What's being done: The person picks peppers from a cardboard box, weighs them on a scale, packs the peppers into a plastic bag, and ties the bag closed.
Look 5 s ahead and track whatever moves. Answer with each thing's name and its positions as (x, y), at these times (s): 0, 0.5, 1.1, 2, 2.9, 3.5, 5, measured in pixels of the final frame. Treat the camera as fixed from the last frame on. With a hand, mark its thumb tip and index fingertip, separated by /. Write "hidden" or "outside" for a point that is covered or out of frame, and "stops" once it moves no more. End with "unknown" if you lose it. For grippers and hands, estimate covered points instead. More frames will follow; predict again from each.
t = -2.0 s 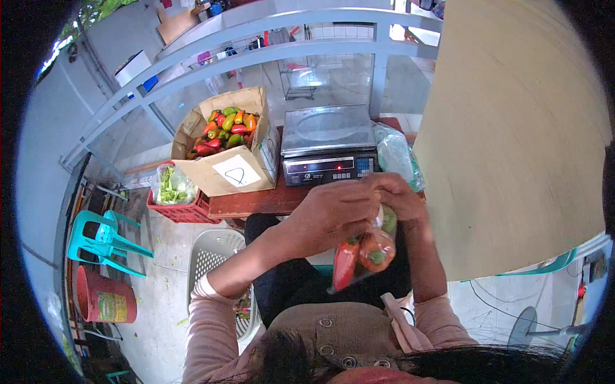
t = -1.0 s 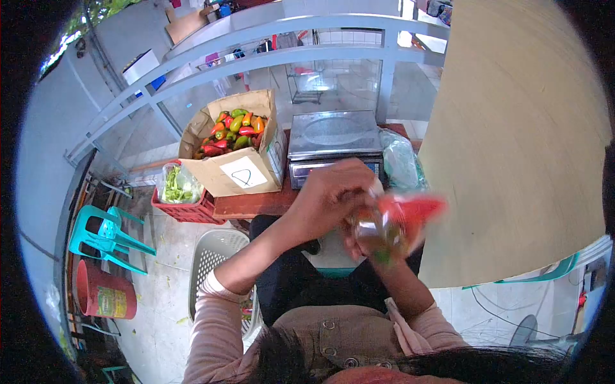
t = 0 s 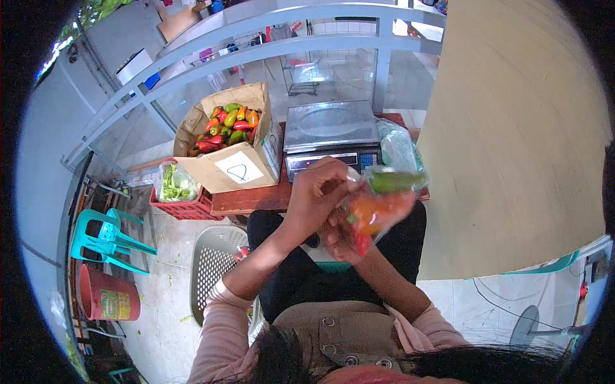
clear plastic bag of peppers: (378, 206) (357, 230) (353, 194) (362, 211) (332, 187) stops
left hand: (353, 188)/(352, 181) (349, 229)/(350, 220) (334, 190)/(330, 188) (337, 197)/(336, 194) (330, 183)/(327, 180) (326, 182)/(324, 180) (325, 181)/(321, 180)
right hand: (347, 216)/(340, 224) (370, 214)/(366, 201) (346, 209)/(339, 220) (344, 220)/(331, 226) (336, 177)/(339, 180) (328, 176)/(331, 175) (330, 181)/(333, 178)

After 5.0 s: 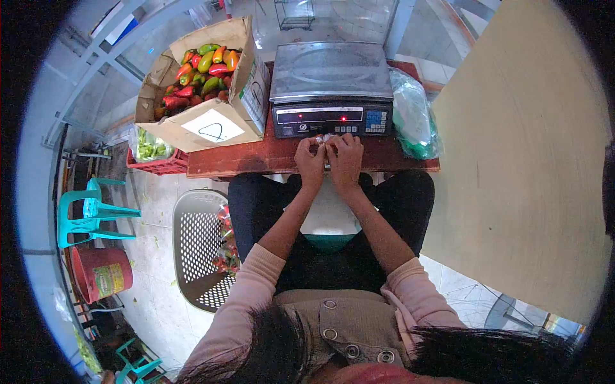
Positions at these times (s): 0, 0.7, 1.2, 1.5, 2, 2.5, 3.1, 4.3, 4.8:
left hand: (322, 144)/(317, 142) (320, 152)/(319, 140) (319, 153)/(322, 139) (317, 145)/(317, 138) (320, 137)/(318, 136) (329, 131)/(328, 127) (329, 140)/(323, 139) (329, 138)/(322, 137) (320, 137)/(316, 135)
right hand: (328, 146)/(333, 142) (328, 141)/(330, 140) (325, 143)/(330, 139) (325, 141)/(329, 139) (326, 139)/(330, 137) (332, 133)/(331, 133) (333, 141)/(335, 138) (337, 139)/(338, 137) (330, 144)/(332, 142)

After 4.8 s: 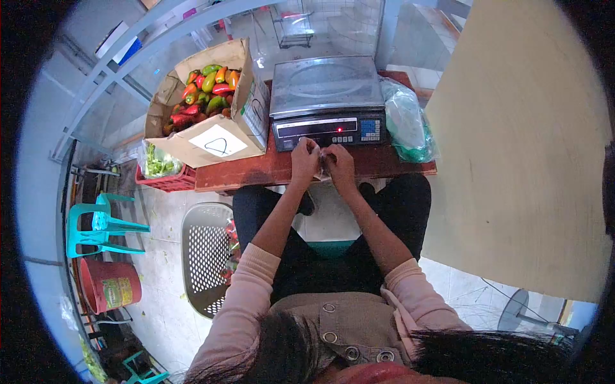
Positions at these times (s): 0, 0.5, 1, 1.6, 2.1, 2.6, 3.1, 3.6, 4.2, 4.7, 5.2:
right hand: (326, 153)/(329, 151) (325, 157)/(325, 153) (328, 151)/(331, 148) (325, 150)/(327, 148) (323, 151)/(327, 148) (327, 151)/(331, 153) (328, 142)/(330, 144) (323, 150)/(324, 144) (324, 148)/(325, 144) (324, 150)/(327, 147) (325, 146)/(328, 136)

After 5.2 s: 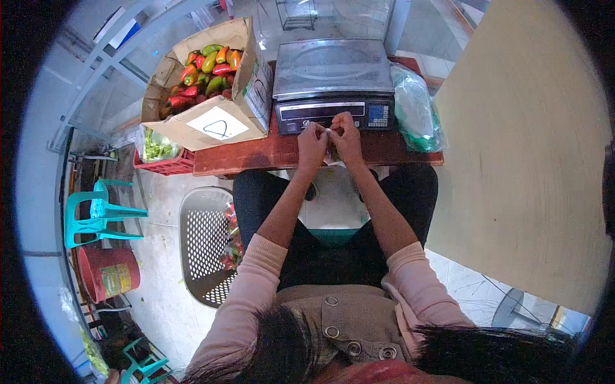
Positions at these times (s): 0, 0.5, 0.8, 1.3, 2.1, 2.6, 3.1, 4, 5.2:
left hand: (325, 132)/(322, 131) (325, 134)/(321, 132) (327, 134)/(324, 133) (329, 132)/(327, 131) (329, 135)/(327, 133) (329, 135)/(327, 131) (326, 133)/(324, 129) (326, 132)/(319, 133) (334, 142)/(333, 133)

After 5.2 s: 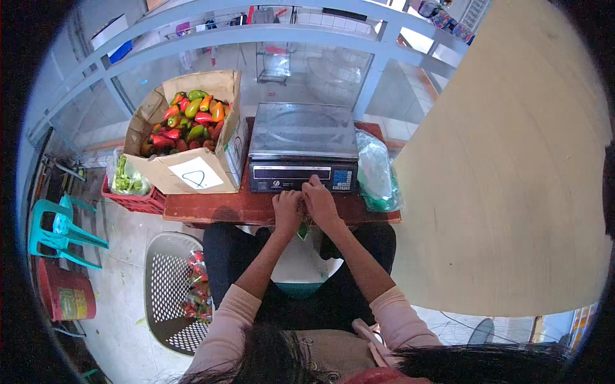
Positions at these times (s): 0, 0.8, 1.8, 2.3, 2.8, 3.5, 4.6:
left hand: (302, 203)/(302, 194) (307, 201)/(304, 196) (309, 205)/(308, 195) (306, 210)/(308, 204) (306, 208)/(308, 205) (304, 209)/(306, 203) (308, 218)/(311, 210)
right hand: (306, 192)/(308, 192) (308, 193)/(313, 192) (314, 203)/(316, 199) (311, 205)/(312, 211) (313, 203)/(313, 210) (315, 202)/(315, 209) (318, 214)/(318, 225)

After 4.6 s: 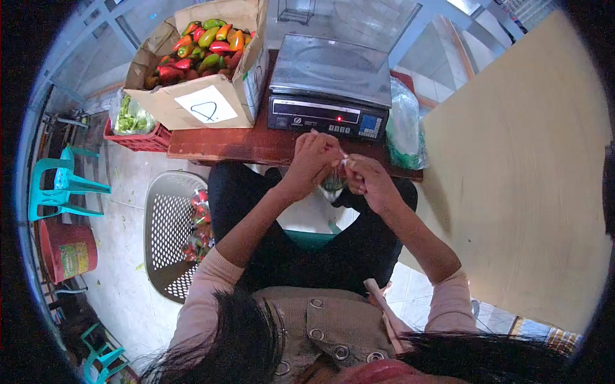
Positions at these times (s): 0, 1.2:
left hand: (336, 164)/(340, 156) (288, 123)/(304, 113)
right hand: (350, 162)/(348, 174) (340, 185)/(340, 152)

